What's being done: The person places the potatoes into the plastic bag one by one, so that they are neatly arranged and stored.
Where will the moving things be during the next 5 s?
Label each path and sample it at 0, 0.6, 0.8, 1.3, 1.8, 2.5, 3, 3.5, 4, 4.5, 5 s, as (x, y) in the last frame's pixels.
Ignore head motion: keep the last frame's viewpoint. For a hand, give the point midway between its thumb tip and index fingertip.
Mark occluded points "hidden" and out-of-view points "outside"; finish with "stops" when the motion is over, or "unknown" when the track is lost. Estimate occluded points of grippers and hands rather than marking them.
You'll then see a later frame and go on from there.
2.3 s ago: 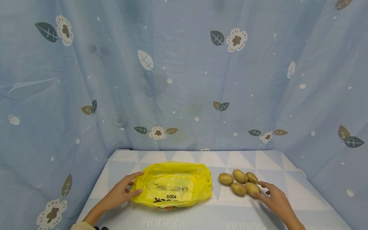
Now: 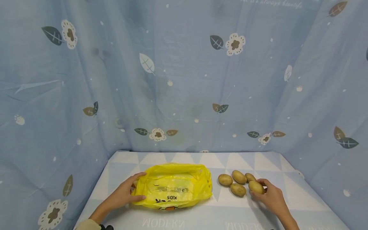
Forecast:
yellow-brown potato: (256, 188) (245, 180) (241, 178) (232, 176) (224, 174) (211, 174) (200, 173) (189, 173) (180, 175) (172, 176) (165, 175)
right hand: (253, 187) (241, 180) (237, 178) (228, 176) (220, 175) (207, 175) (195, 174) (185, 174) (176, 176) (167, 177) (160, 176)

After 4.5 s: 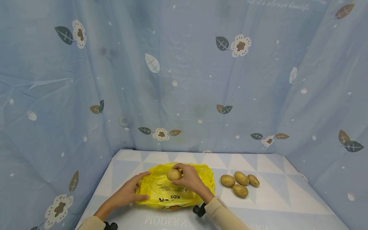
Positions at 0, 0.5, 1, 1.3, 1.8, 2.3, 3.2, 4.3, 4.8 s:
yellow-brown potato: (175, 175) (168, 174) (162, 176) (161, 177) stops
right hand: (170, 176) (163, 175) (158, 177) (157, 178) (157, 180) (161, 178) (193, 170) (235, 179) (242, 187)

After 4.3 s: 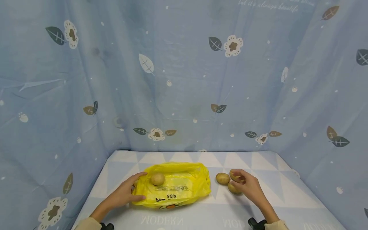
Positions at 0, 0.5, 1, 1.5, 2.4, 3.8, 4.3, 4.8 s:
yellow-brown potato: (234, 188) (234, 188) (234, 188) (235, 188) (235, 188) (230, 181) (224, 179) (218, 175)
right hand: (229, 177) (236, 184) (236, 189) (234, 188) (232, 188) (228, 181) (220, 178) (214, 175)

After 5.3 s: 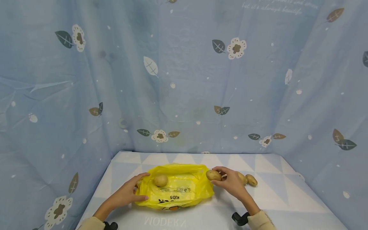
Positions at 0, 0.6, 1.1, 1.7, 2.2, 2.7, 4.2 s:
yellow-brown potato: (214, 176) (206, 175) (199, 177) (189, 177) (181, 179) (176, 181) (162, 190)
right hand: (210, 176) (202, 176) (195, 177) (185, 178) (177, 180) (171, 182) (156, 192)

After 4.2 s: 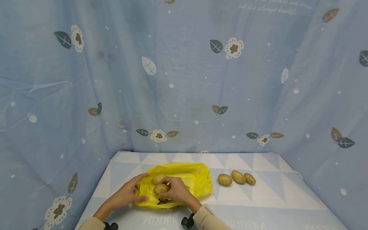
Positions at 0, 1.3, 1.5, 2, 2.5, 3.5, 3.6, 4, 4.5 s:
right hand: (156, 191) (180, 181) (190, 178) (210, 174) (227, 174) (248, 178) stops

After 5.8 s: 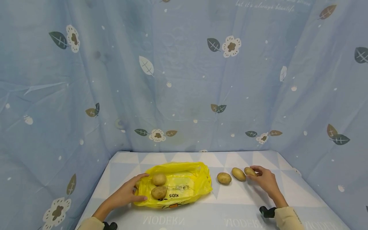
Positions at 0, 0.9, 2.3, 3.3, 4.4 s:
small yellow-brown potato: (250, 172) (237, 169) (217, 169) (203, 171) (184, 177)
right hand: (248, 172) (234, 169) (214, 169) (199, 172) (180, 178)

